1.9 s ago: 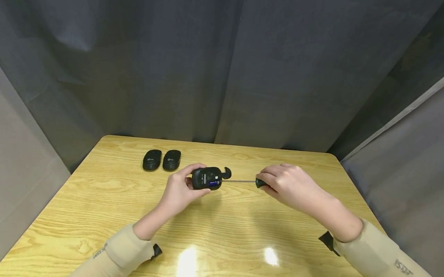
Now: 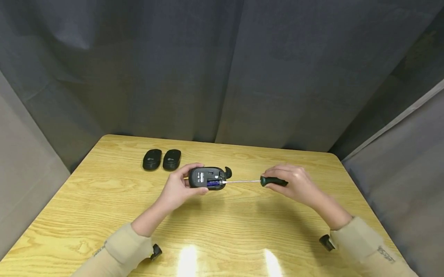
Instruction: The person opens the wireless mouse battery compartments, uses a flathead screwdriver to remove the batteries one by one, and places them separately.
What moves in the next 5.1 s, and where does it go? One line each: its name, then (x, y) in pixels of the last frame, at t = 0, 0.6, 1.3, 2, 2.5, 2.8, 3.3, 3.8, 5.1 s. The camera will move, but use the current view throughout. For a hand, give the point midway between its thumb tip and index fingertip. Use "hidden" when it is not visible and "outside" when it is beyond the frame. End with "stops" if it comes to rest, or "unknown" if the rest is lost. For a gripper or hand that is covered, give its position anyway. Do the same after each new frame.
green-handled flathead screwdriver: (262, 181) (259, 189) (256, 188) (264, 176) (268, 172) (271, 171) (276, 174) (276, 173) (273, 171)
blue battery: (214, 183) (216, 187) (214, 186) (212, 186) stops
right hand: (268, 181) (268, 189) (264, 189) (270, 178) (273, 173) (277, 171) (282, 172) (282, 171) (272, 164)

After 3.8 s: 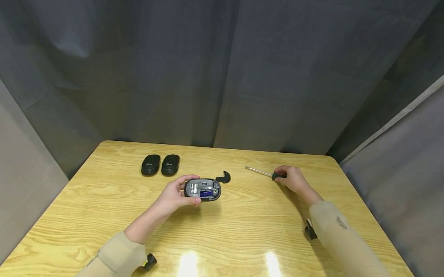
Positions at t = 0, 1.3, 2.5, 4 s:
black wireless mouse: (203, 189) (203, 188) (210, 187) (198, 175)
blue battery: (207, 193) (208, 192) (215, 191) (237, 173)
left hand: (207, 187) (208, 185) (215, 184) (203, 174)
right hand: (280, 174) (270, 167) (230, 188) (250, 173)

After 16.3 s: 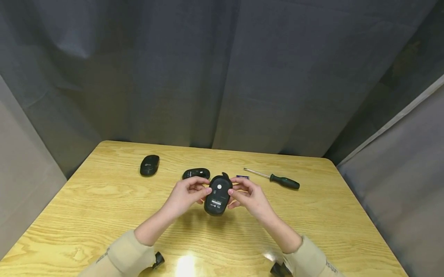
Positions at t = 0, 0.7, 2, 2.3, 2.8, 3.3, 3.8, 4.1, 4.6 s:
black battery cover: (223, 181) (225, 184) (231, 204) (232, 203) (233, 202) (235, 201) (235, 200) (235, 200) (232, 198)
left hand: (218, 186) (220, 186) (223, 189) (223, 193) (224, 198) (224, 198) (224, 198) (223, 198) (219, 196)
right hand: (234, 185) (234, 187) (231, 193) (233, 192) (234, 191) (232, 194) (231, 194) (231, 195) (235, 191)

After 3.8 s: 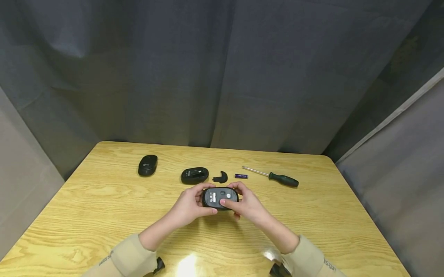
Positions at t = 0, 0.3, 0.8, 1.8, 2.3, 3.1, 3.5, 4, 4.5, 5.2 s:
black wireless mouse: (220, 198) (218, 198) (214, 196) (201, 195) (198, 194) stops
black battery cover: (234, 199) (234, 199) (230, 197) (233, 194) (227, 196) (223, 198) stops
left hand: (223, 197) (222, 197) (217, 195) (204, 195) (200, 194) (198, 193) stops
right hand: (230, 193) (230, 194) (234, 190) (241, 185) (235, 187) (231, 190) (231, 191) (237, 187) (254, 179) (274, 173)

